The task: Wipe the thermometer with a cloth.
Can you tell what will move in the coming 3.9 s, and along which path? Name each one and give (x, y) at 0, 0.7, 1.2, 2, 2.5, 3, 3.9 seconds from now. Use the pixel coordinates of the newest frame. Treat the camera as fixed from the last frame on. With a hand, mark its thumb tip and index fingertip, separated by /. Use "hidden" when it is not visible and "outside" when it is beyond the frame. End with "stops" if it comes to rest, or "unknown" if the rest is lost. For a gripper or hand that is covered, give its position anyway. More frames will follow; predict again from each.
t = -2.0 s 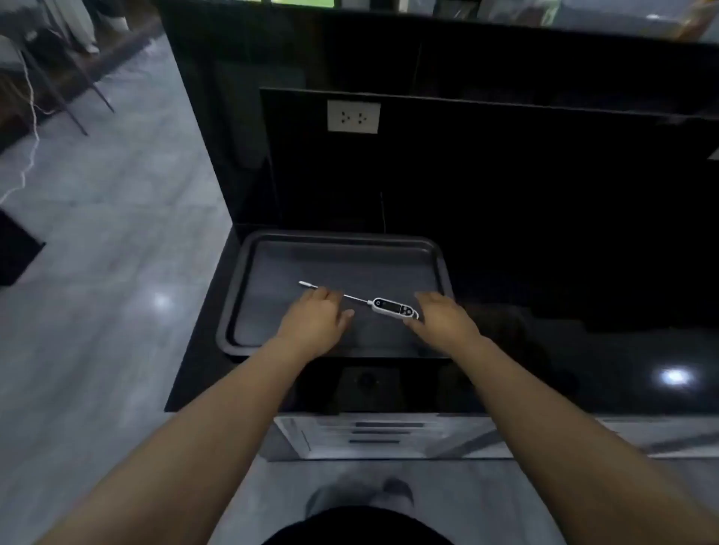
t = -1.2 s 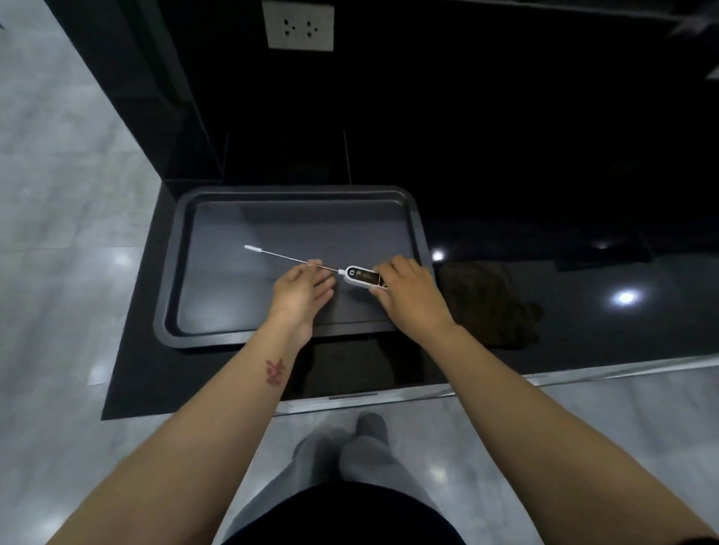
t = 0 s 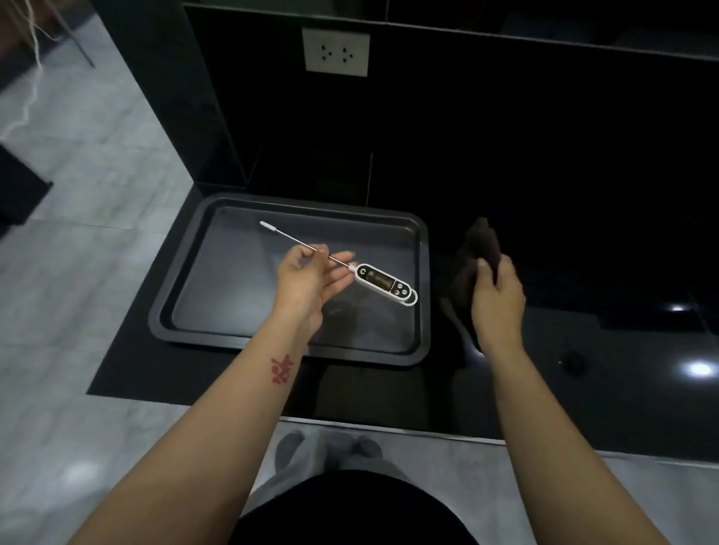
white digital probe thermometer: (357, 270) (334, 254) (336, 262) (343, 270) (347, 277) (348, 273) (349, 257)
dark brown cloth: (470, 270) (358, 291) (353, 301) (348, 313) (349, 314) (357, 309) (358, 307)
left hand: (325, 247)/(325, 252) (305, 229)/(308, 234) (315, 228)/(315, 238) (336, 227)/(332, 237) (317, 212)/(325, 215) (316, 208)/(320, 211) (324, 186)/(334, 193)
right hand: (482, 261)/(475, 255) (378, 260)/(374, 254) (383, 263)/(374, 257) (366, 270)/(359, 283) (368, 270)/(359, 289) (377, 265)/(374, 286) (379, 261)/(372, 276)

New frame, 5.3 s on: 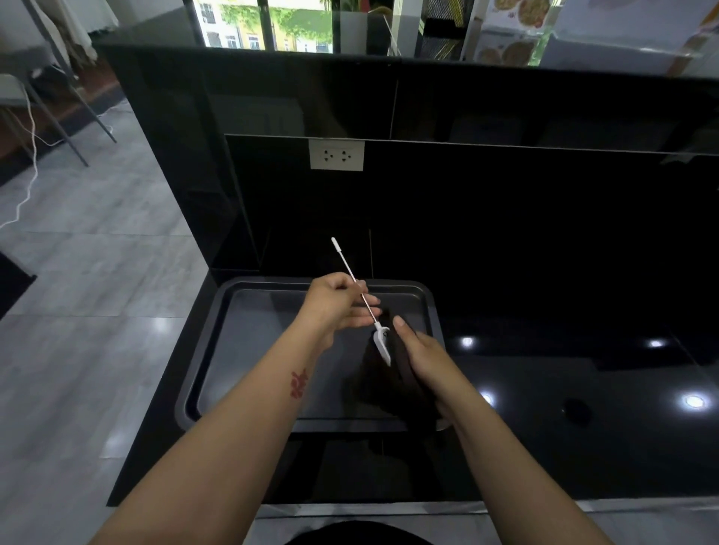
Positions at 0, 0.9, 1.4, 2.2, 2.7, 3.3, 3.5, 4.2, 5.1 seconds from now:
white digital probe thermometer: (379, 329) (376, 323) (383, 316) (360, 280) (411, 327) (402, 320) (398, 318) (387, 322) (355, 316)
dark brown cloth: (395, 376) (390, 374) (403, 386) (424, 361) (432, 292) (427, 294) (417, 301) (410, 308) (445, 308)
left hand: (361, 285)/(366, 292) (363, 276)/(357, 287) (381, 296)/(387, 309) (368, 291)/(366, 299) (401, 358)/(405, 352) (388, 342)/(393, 345) (385, 341)/(390, 341) (371, 346)/(377, 350) (339, 330)/(346, 336)
right hand: (394, 316)/(380, 335) (392, 314)/(379, 325) (394, 318)/(389, 331) (433, 339)/(434, 330) (435, 288)/(423, 285) (425, 284)/(421, 278) (415, 289)/(410, 284) (408, 296)/(404, 290) (447, 293)/(439, 291)

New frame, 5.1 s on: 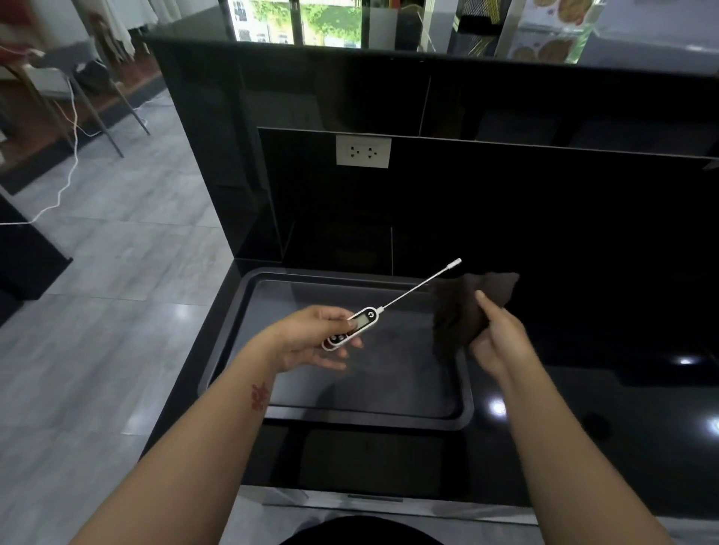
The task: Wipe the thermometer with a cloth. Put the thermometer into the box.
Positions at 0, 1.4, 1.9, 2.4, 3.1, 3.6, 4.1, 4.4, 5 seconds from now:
white digital probe thermometer: (376, 311) (394, 349) (402, 332) (408, 324) (414, 323) (450, 324) (450, 333) (437, 334) (395, 346)
dark brown cloth: (466, 309) (456, 281) (461, 283) (431, 284) (440, 314) (487, 348) (505, 388) stops
left hand: (360, 324)/(366, 330) (380, 371)/(377, 369) (391, 356)/(387, 354) (399, 346)/(393, 347) (408, 341)/(402, 344) (450, 344)/(440, 347) (452, 353)/(443, 357) (441, 360)/(433, 357) (384, 349)/(374, 359)
right hand: (470, 295)/(461, 291) (468, 267)/(458, 263) (470, 261)/(455, 261) (436, 276)/(432, 269) (441, 299)/(437, 296) (494, 330)/(498, 345) (490, 366)/(496, 340) (489, 362)/(493, 332) (420, 367)/(424, 353)

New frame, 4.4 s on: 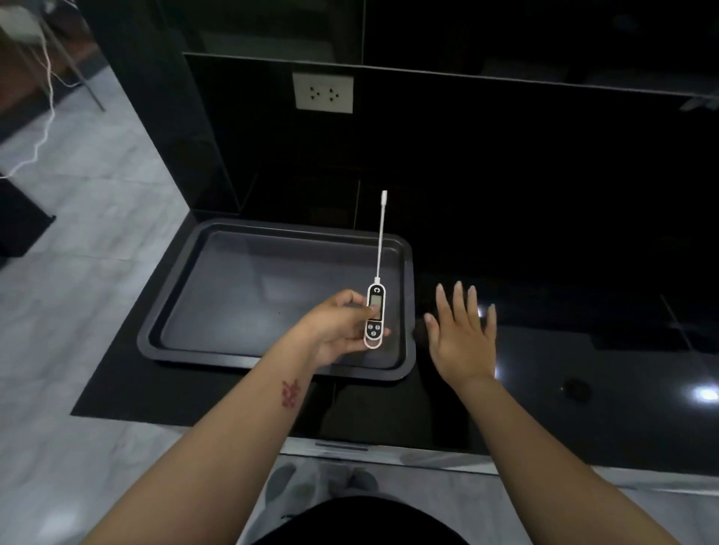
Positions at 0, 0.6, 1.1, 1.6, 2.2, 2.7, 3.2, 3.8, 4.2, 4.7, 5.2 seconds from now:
white digital probe thermometer: (377, 284) (340, 298) (331, 325) stops
white drawer: (346, 448) (346, 448) (346, 448) (346, 448) (346, 448) (346, 448) (334, 439) (333, 450) (329, 493) (336, 502) (336, 502)
left hand: (379, 311)/(371, 307) (326, 300)/(315, 310) (335, 347)/(322, 313) (338, 363)/(317, 321) (300, 467)/(287, 426) (299, 444)/(316, 451) (295, 429)/(324, 435) (302, 449)/(342, 442) (288, 512)/(332, 507) (276, 535)/(284, 544) (348, 475)/(338, 451)
right hand: (432, 315)/(444, 287) (363, 319)/(370, 305) (357, 336)/(362, 310) (365, 348)/(377, 316) (403, 423)/(417, 389) (407, 431)/(427, 394) (412, 426)/(428, 392) (411, 427)/(428, 392) (412, 442)/(423, 396) (416, 436)/(428, 396) (419, 434)/(432, 397)

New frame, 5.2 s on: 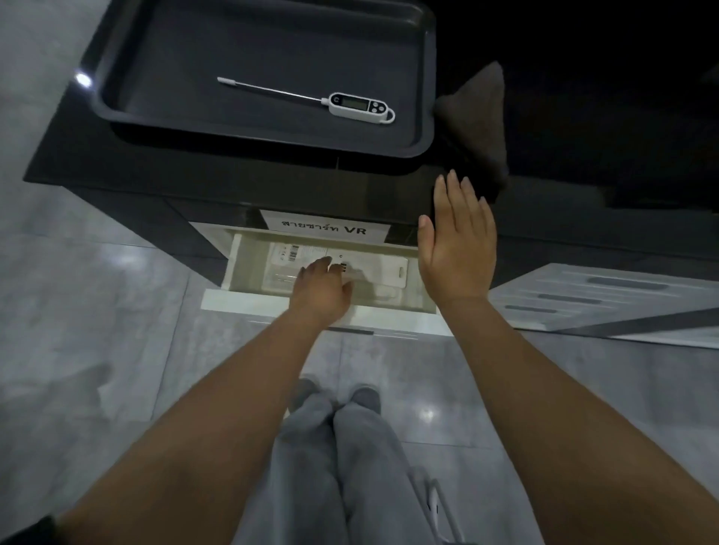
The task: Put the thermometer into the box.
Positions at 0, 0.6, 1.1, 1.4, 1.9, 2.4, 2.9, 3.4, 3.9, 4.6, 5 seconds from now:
clear plastic blister pack: (365, 292) (351, 288) (360, 299) (368, 297) (347, 292) (360, 258) (284, 54) (314, 167) (315, 119) (265, 77) (269, 97)
white backing card with barcode: (351, 266) (344, 258) (357, 297) (368, 295) (342, 301) (322, 237) hidden outside hidden outside outside
left hand: (349, 279)/(338, 263) (332, 264)/(329, 237) (361, 302)/(329, 279) (373, 295)/(344, 293) (328, 301)/(346, 287) (330, 254)/(348, 240) outside/(351, 81) (274, 58)/(303, 67) outside/(321, 27) (221, 24)/(265, 50) (230, 41)/(251, 57)
right hand: (431, 214)/(449, 178) (431, 210)/(449, 178) (431, 209)/(450, 178) (430, 209)/(449, 178) (396, 257)/(409, 221) (374, 274)/(378, 247) (344, 108)/(332, 65) (314, 81)/(337, 62) outside/(349, 22) (393, 101)/(432, 77) (353, 121)/(361, 95)

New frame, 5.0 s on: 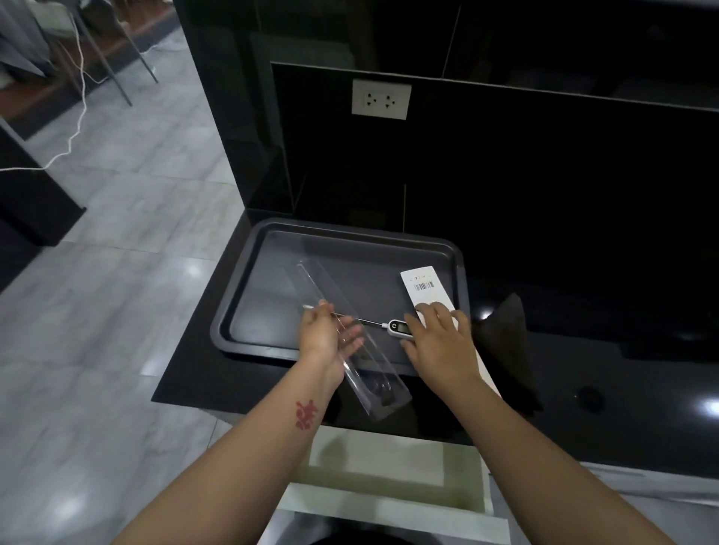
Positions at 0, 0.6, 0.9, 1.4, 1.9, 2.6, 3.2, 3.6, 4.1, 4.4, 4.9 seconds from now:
white digital probe thermometer: (389, 326) (377, 274) (366, 297) (364, 311) (368, 314) (349, 314) (341, 299) (311, 279) (315, 281) stops
clear plastic blister pack: (351, 339) (334, 321) (334, 313) (341, 302) (346, 304) (338, 307) (329, 295) (301, 275) stops
white backing card with barcode: (443, 312) (443, 312) (443, 312) (443, 312) (443, 312) (443, 345) (444, 346) (448, 313) (476, 343) stops
left hand: (325, 301)/(337, 306) (319, 302)/(325, 298) (328, 296)/(339, 295) (363, 295)/(346, 291) (356, 296)/(364, 295) (347, 295)/(349, 297) (345, 296)/(344, 291) (311, 269)/(318, 271) (318, 272)/(322, 275) stops
right hand: (409, 345)/(414, 324) (380, 296)/(387, 281) (387, 313)/(386, 296) (380, 325)/(373, 298) (388, 309)/(392, 317) (414, 312)/(448, 292) (431, 302)/(439, 297) (418, 276)/(430, 288) (402, 312)/(424, 312) (407, 305)/(430, 309) (407, 300)/(428, 306)

